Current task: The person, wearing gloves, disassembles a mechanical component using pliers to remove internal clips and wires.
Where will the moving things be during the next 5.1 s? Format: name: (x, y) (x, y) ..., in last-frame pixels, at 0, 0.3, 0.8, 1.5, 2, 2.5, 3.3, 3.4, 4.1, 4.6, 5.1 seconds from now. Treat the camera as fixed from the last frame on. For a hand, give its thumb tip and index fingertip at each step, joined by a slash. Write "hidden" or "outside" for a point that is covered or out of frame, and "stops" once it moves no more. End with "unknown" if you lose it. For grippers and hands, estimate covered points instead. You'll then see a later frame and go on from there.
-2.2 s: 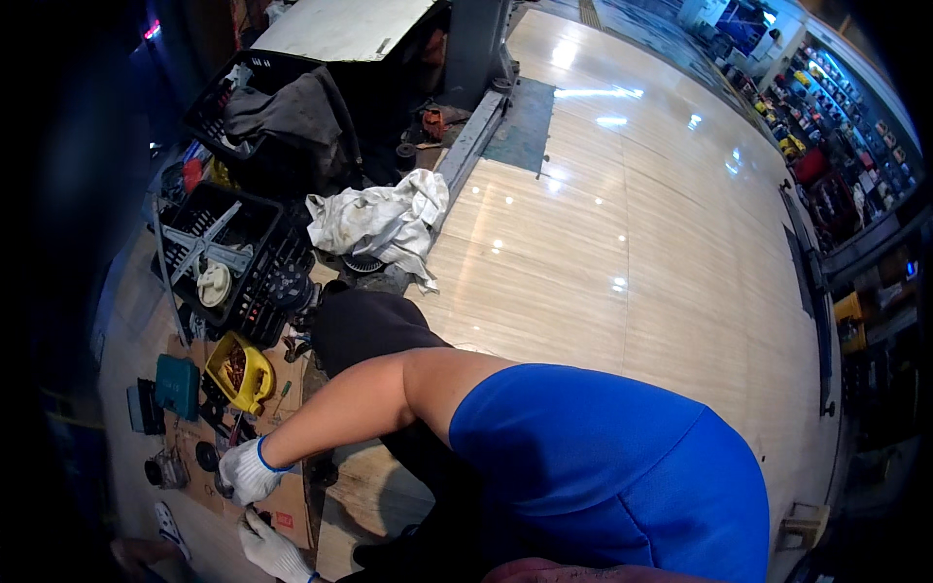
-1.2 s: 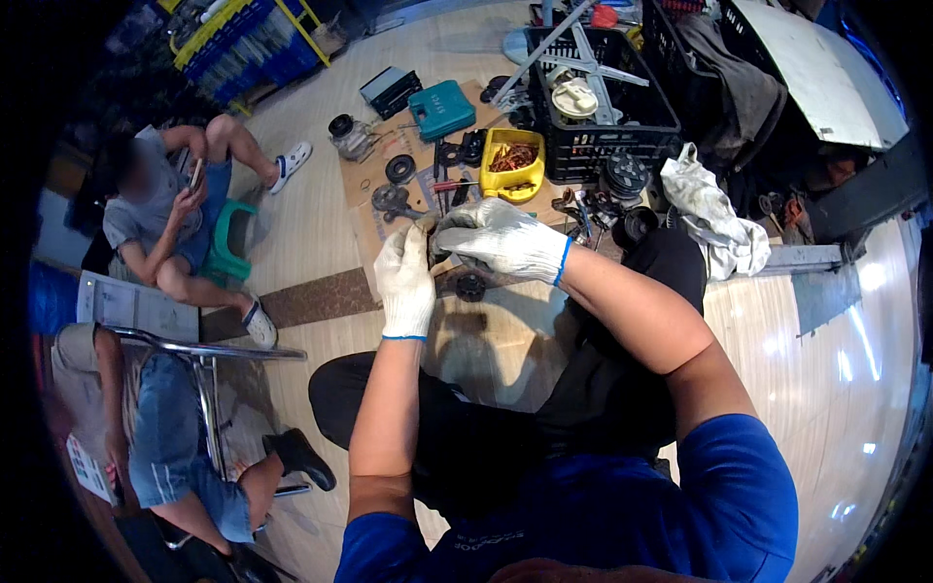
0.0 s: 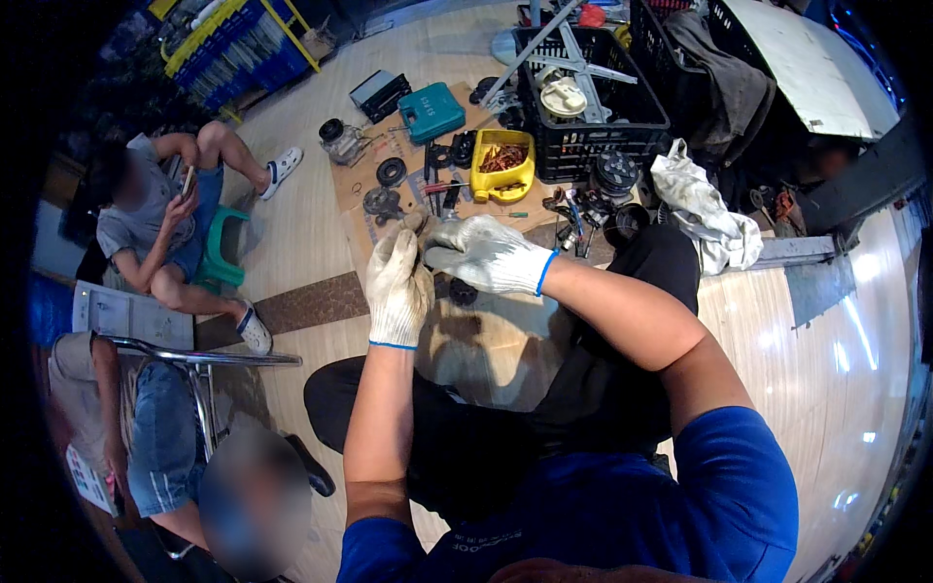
copper wire bundle: (421, 240) (414, 248) (408, 266) (387, 276) (399, 264) (415, 262) (431, 267) (436, 263) (430, 247) (429, 247) (411, 254)
left hand: (401, 231)/(415, 217) (397, 233)/(405, 223) (354, 230)/(372, 230) (345, 234)/(360, 236) (368, 245)/(387, 249) (388, 240)/(401, 243) (410, 252)/(425, 252) (417, 253)/(431, 253) (421, 243)/(418, 239) (413, 233)/(422, 222) (370, 229)/(382, 212)
right hand: (441, 265)/(433, 252) (429, 274)/(430, 263) (425, 273)/(429, 267) (437, 271)/(439, 264) (445, 274)/(447, 263) (452, 271)/(450, 266) (479, 234)/(465, 233) (479, 234)/(465, 232) (445, 236)/(456, 232) (447, 249)/(442, 239) (430, 270)/(437, 266)

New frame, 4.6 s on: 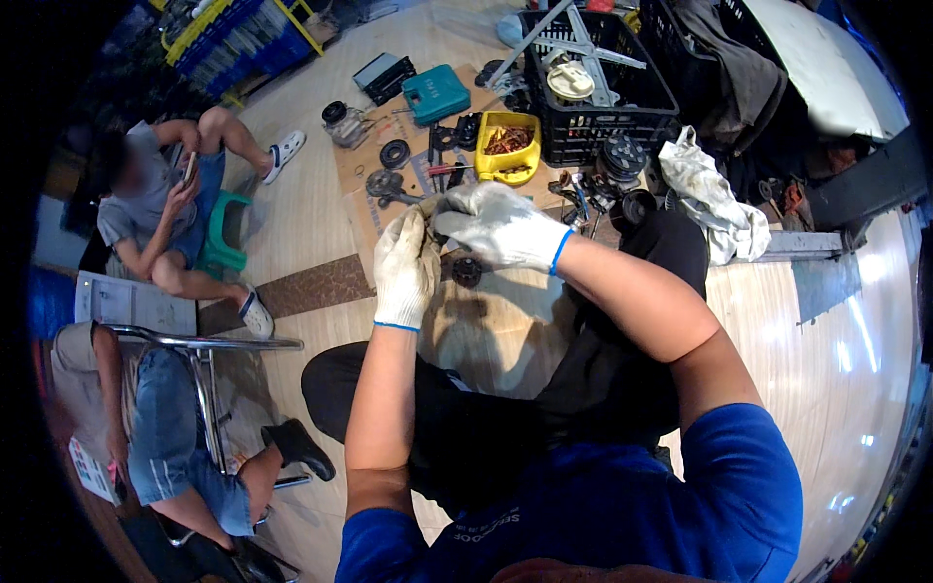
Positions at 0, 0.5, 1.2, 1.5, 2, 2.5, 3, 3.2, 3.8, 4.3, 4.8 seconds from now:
copper wire bundle: (430, 229) (412, 236) (381, 252) (412, 248) (447, 238) (427, 237) (410, 251) (383, 256) (435, 241) (447, 232) (406, 241)
left hand: (414, 215)/(423, 203) (369, 211)/(383, 193) (342, 217)/(363, 199) (385, 228)/(405, 223) (443, 242)/(440, 234) (407, 221)/(415, 211) (358, 220)/(374, 204) (344, 219)/(361, 212) (424, 233)/(431, 236) (440, 234)/(435, 229) (374, 214)/(382, 196)
right hand: (448, 230)/(443, 220) (431, 252)/(438, 248) (451, 232)/(450, 221) (462, 218)/(463, 211) (464, 229)/(463, 218) (438, 236)/(441, 222) (430, 265)/(433, 257) (435, 264)/(433, 255) (474, 232)/(472, 222) (461, 224)/(465, 212) (427, 254)/(431, 243)

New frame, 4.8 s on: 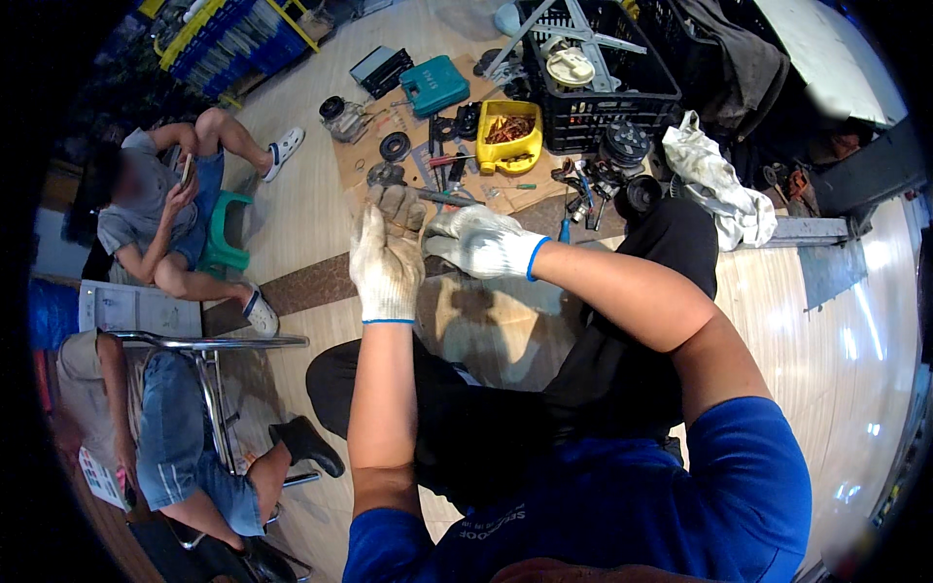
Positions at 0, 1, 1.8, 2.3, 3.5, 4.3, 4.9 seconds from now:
copper wire bundle: (408, 233) (443, 231) (424, 205) (423, 229) (436, 129) (271, 236) (332, 234)
left hand: (374, 207)/(382, 188) (433, 233)/(443, 230) (418, 211)/(410, 200) (413, 203)/(414, 197) (419, 92)/(427, 105) (244, 211)/(249, 220) (289, 219)/(309, 213)
right hand: (430, 246)/(433, 234) (477, 215)/(479, 204) (451, 226)/(442, 214) (441, 240)/(438, 229) (634, 265)/(630, 264) (755, 204)/(764, 186) (432, 209)/(433, 151)

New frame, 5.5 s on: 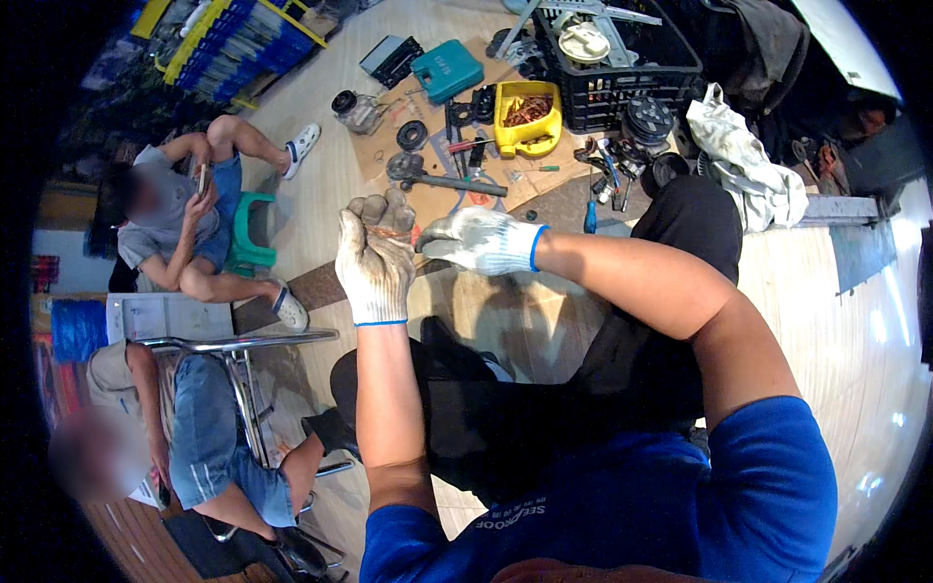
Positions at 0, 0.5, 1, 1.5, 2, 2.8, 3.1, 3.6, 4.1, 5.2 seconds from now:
copper wire bundle: (388, 236) (424, 233) (460, 231) (457, 218) (462, 208) (435, 212) (427, 210) (383, 220) (384, 218) (402, 206)
left hand: (337, 214)/(358, 203) (385, 217)/(405, 223) (457, 235)/(465, 242) (448, 219)/(449, 223) (449, 217)/(452, 212) (412, 202)/(424, 186) (392, 196)/(410, 175) (341, 201)/(357, 183) (335, 207)/(356, 205) (381, 198)/(399, 179)
right hand: (432, 255)/(427, 244) (474, 231)/(474, 215) (482, 207)/(481, 195) (470, 204)/(466, 181) (479, 197)/(474, 180) (459, 227)/(464, 215) (466, 233)/(464, 218) (453, 233)/(458, 224) (473, 228)/(462, 220) (446, 232)/(455, 222)

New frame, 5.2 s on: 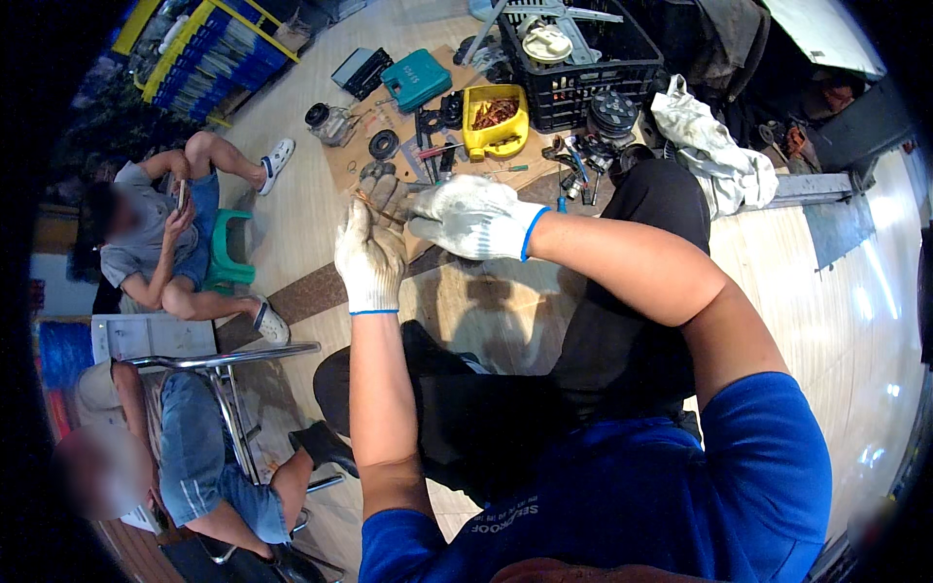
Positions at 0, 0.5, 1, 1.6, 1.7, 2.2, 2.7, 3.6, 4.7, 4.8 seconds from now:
copper wire bundle: (375, 206) (364, 231) (371, 215) (425, 219) (428, 218) (369, 206) (347, 213) (372, 230) (386, 220) (386, 220)
left hand: (355, 199)/(371, 181) (313, 214)/(332, 199) (331, 201)/(354, 202) (422, 221)/(430, 229) (424, 223)/(429, 227) (348, 198)/(358, 181) (302, 211)/(322, 205) (322, 211)/(345, 203) (387, 230)/(395, 227) (391, 230)/(398, 227)
right hand: (417, 226)/(426, 218) (418, 235)/(418, 226) (437, 225)/(434, 217) (460, 194)/(450, 184) (459, 192)/(448, 180) (404, 217)/(412, 207) (411, 230)/(418, 220) (399, 247)/(399, 200) (409, 229)/(398, 210) (411, 227)/(401, 211)

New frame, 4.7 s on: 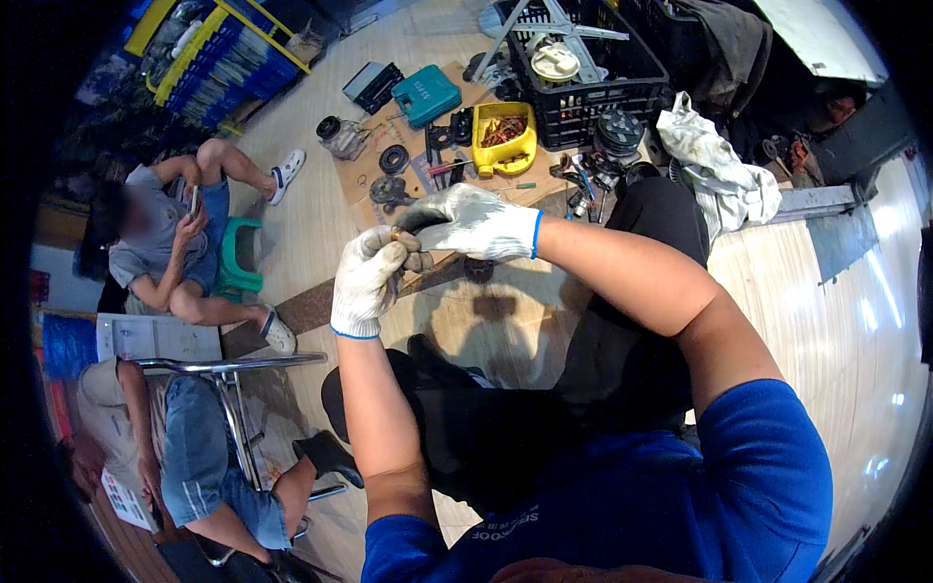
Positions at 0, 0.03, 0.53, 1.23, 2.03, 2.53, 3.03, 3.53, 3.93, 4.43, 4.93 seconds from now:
copper wire bundle: (398, 236) (398, 236) (406, 216) (397, 220) (388, 222) (390, 235) (392, 230) (404, 229) (405, 230) (394, 208) (402, 220)
left hand: (399, 246)/(406, 243) (402, 246)/(409, 244) (407, 219)/(412, 221) (361, 211)/(368, 196) (354, 219)/(377, 205) (348, 217)/(369, 211) (354, 217)/(376, 201) (363, 216)/(382, 205) (363, 216)/(381, 210) (380, 213)/(382, 192) (365, 210)/(372, 196)
right hand: (420, 245)/(409, 226) (422, 244)/(412, 228) (426, 223)/(424, 208) (418, 244)/(430, 226) (420, 253)/(424, 239) (419, 254)/(422, 243) (429, 237)/(428, 220) (442, 235)/(444, 225) (439, 238)/(441, 233) (415, 226)/(437, 219) (416, 237)/(435, 225)

